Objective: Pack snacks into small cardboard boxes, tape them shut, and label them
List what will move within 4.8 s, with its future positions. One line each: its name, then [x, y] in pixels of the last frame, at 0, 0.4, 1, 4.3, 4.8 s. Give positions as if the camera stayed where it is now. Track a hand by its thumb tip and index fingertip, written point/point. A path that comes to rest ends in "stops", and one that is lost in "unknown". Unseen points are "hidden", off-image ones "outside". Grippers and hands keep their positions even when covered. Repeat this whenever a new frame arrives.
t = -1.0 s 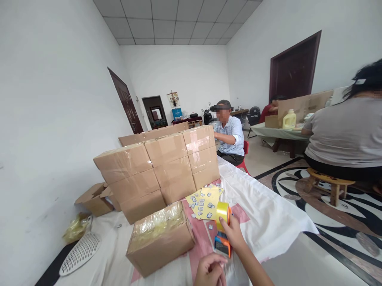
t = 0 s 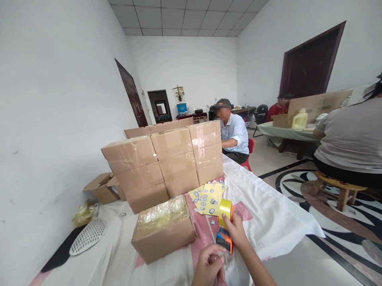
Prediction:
orange and blue tape dispenser with yellow tape: [226, 225] [226, 224] [232, 221] [240, 209] [240, 209]
left hand: [225, 257]/[226, 258] [224, 261]/[225, 264] [223, 250]/[220, 250] unknown
right hand: [222, 212]/[220, 214] [222, 212]/[220, 213] [231, 210]/[227, 209] unknown

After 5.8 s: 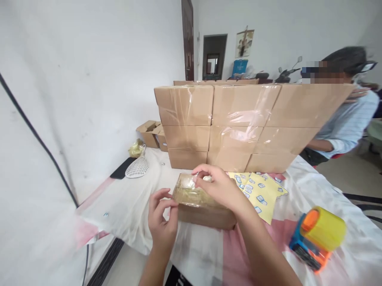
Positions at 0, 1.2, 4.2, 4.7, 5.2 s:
left hand: [174, 205]/[177, 209] [172, 204]/[169, 193] unknown
right hand: [195, 179]/[192, 177] [182, 185]/[181, 191] [184, 186]/[183, 186] [183, 185]/[184, 180] [183, 186]/[184, 180]

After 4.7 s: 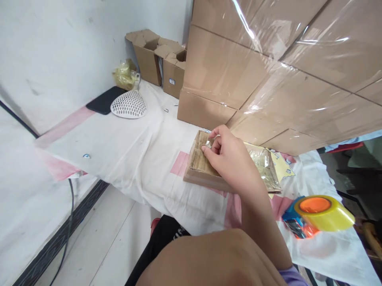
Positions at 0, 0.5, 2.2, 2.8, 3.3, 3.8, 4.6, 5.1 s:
small cardboard box with taped top: [230, 165] [230, 165] [230, 165] [227, 167] [217, 166] [224, 166] [206, 159] [208, 157]
right hand: [207, 147]/[209, 140] [208, 148]/[210, 141] [294, 262]/[293, 262] [306, 257]/[300, 255] [277, 187]/[266, 176] [264, 186]/[260, 180] [270, 199]/[265, 200] [261, 187]/[255, 181]

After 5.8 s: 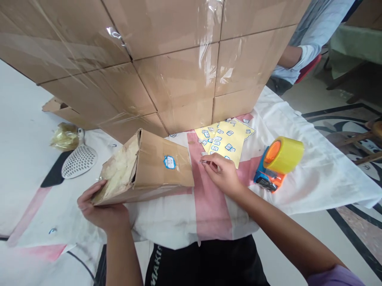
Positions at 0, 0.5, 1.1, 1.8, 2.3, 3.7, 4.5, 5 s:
small cardboard box with taped top: [145, 167] [160, 171] [161, 171] [163, 171] [162, 170] [158, 169] [160, 169] [159, 173]
small blue and white label sticker: [203, 161] [210, 162] [217, 163] [219, 164] [215, 166] hidden [201, 158] [204, 170]
left hand: [83, 206]/[101, 191] [107, 197]/[121, 186] [110, 201]/[119, 190] [110, 200]/[122, 191] [108, 201]/[119, 189] [107, 197]/[118, 188] [110, 195]/[117, 193] [112, 195]/[111, 189]
right hand: [206, 163]/[200, 162] [208, 165]/[207, 169] [205, 167]/[201, 168] [201, 171]/[196, 166] [200, 169]/[195, 163] [199, 174]/[192, 157] [195, 192]/[193, 160] [192, 193]/[199, 149]

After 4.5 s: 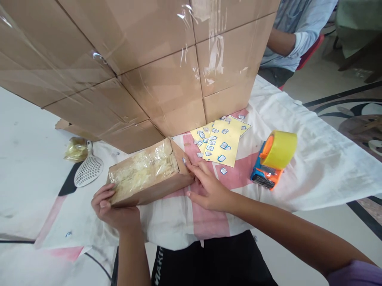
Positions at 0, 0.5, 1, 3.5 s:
small cardboard box with taped top: [149, 173] [151, 177] [154, 179] [328, 119]
small blue and white label sticker: [184, 160] [190, 170] hidden hidden
left hand: [107, 200]/[114, 198] [111, 200]/[109, 195] [105, 194]/[116, 189] [140, 196]/[140, 203]
right hand: [188, 194]/[183, 162] [186, 194]/[189, 151] [187, 197]/[190, 153] [306, 152]/outside

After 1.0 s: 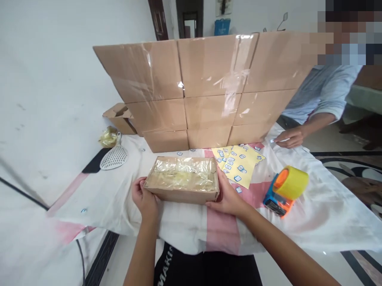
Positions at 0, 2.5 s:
small cardboard box with taped top: [182, 180] [332, 168]
left hand: [142, 180]/[147, 179] [166, 191]/[163, 198]
right hand: [206, 204]/[217, 165] [315, 190]/outside

